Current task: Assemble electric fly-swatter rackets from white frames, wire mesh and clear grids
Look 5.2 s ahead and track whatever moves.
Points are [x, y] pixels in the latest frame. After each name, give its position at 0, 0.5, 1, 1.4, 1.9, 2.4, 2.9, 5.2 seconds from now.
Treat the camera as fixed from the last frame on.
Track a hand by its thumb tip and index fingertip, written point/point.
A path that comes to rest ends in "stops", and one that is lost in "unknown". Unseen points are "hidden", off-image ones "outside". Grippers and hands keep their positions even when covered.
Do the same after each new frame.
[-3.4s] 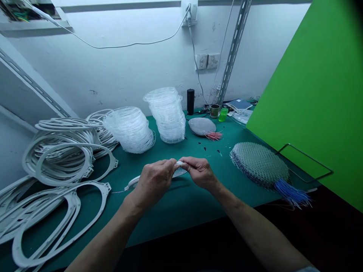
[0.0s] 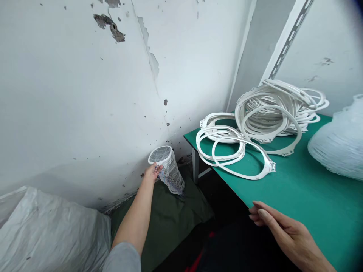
assembled white racket head: [182, 163] [160, 153] [162, 151] [171, 151] [171, 151] [171, 151] [171, 151] hidden
white oval racket frame: [241, 157] [241, 157] [235, 154] [240, 168] [319, 218] outside outside outside
white oval racket frame: [271, 130] [271, 130] [271, 130] [271, 130] [270, 126] [273, 128] [339, 205] outside
right hand: [259, 213]/[252, 203] [256, 207]/[247, 199] [266, 156]/[266, 154] [282, 165]/[276, 176] unknown

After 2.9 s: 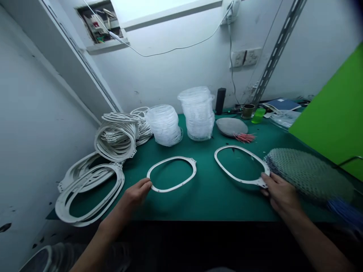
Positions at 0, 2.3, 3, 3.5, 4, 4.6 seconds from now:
white oval racket frame: [242, 165] [218, 161] stops
white oval racket frame: [172, 174] [176, 164] stops
left hand: [144, 187]/[151, 186] [214, 189]/[223, 180] [291, 216]/[299, 216] [314, 220]/[321, 226] [353, 213]/[352, 222] [361, 199]/[356, 210]
right hand: [260, 175]/[261, 172] outside [342, 196]/[339, 201] [340, 190]/[338, 194] [359, 183]/[358, 193] outside/[355, 207]

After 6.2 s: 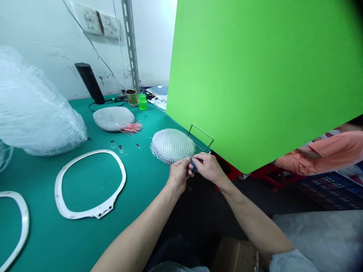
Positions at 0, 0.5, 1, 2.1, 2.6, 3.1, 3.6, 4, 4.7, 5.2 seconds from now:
wire mesh with blue lead: [172, 144] [172, 144] [174, 143] [117, 126] [70, 169] [67, 174] [107, 185] [110, 180] stops
wire mesh with blue lead: hidden hidden hidden [153, 154] [143, 155] [165, 125] [172, 149] stops
left hand: [192, 157]/[191, 162] [193, 153]/[191, 162] [173, 148]/[184, 158] [87, 154]/[88, 151] [14, 221]/[22, 212] outside/[10, 227] [47, 242]/[67, 223] [41, 231]/[39, 218] [63, 226]/[65, 208] [62, 227]/[65, 208]
right hand: [194, 159]/[191, 162] [194, 156]/[193, 160] [193, 136]/[193, 140] [177, 155]/[179, 156] [146, 179]/[140, 168] [169, 140]/[164, 130] [145, 166]/[147, 157] [107, 170]/[115, 155] [111, 166]/[112, 158] [112, 167]/[114, 159]

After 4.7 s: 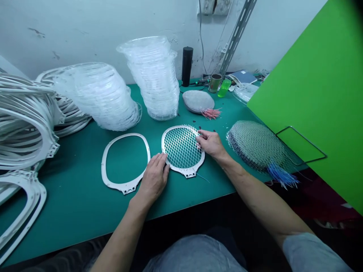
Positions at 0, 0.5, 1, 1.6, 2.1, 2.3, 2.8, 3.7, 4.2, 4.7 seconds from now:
left hand: [168, 165]/[168, 154] [168, 165]/[168, 154] [167, 166]/[168, 154] [168, 165]/[169, 157] [172, 165]/[171, 158] [172, 165]/[172, 158] [181, 165]/[183, 158] [189, 168]/[191, 165] stops
right hand: [196, 137]/[194, 131] [195, 139]/[195, 132] [195, 138]/[195, 132] [194, 140]/[194, 134] [194, 139]/[195, 134] [193, 140]/[195, 136] [192, 140]/[197, 138] [196, 177]/[198, 179] [193, 181]/[191, 183] [197, 185]/[192, 185]

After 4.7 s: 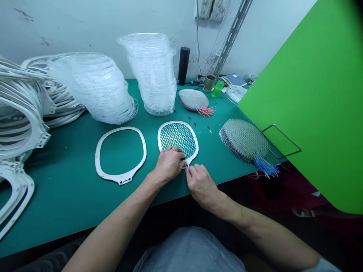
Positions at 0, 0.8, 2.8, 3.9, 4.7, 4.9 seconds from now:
wire mesh with blue lead: [244, 138] [244, 138] [131, 160] [119, 157] [126, 160] [125, 159]
left hand: [186, 161]/[186, 159] [184, 157]/[184, 152] [104, 184]/[109, 176] [89, 170]/[86, 164] [99, 179]/[101, 168] [99, 179]/[101, 168]
right hand: [193, 175]/[188, 176] [187, 164]/[190, 162] [136, 143]/[142, 135] [129, 147]/[136, 137] [135, 150]/[138, 141] [134, 150]/[138, 141]

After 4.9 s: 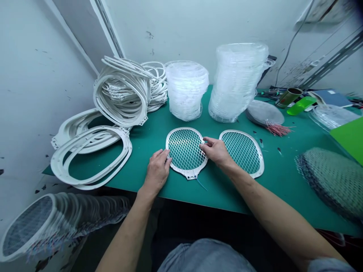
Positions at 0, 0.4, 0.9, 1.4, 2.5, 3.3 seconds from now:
left hand: [171, 158]/[172, 150] [170, 158]/[171, 149] [172, 159]/[174, 154] [173, 160]/[174, 155] [191, 166]/[194, 165] [192, 167]/[193, 167]
right hand: [200, 145]/[201, 138] [199, 144]/[201, 137] [198, 146]/[200, 137] [199, 145]/[203, 147] [198, 179]/[195, 182] [194, 182]/[189, 182]

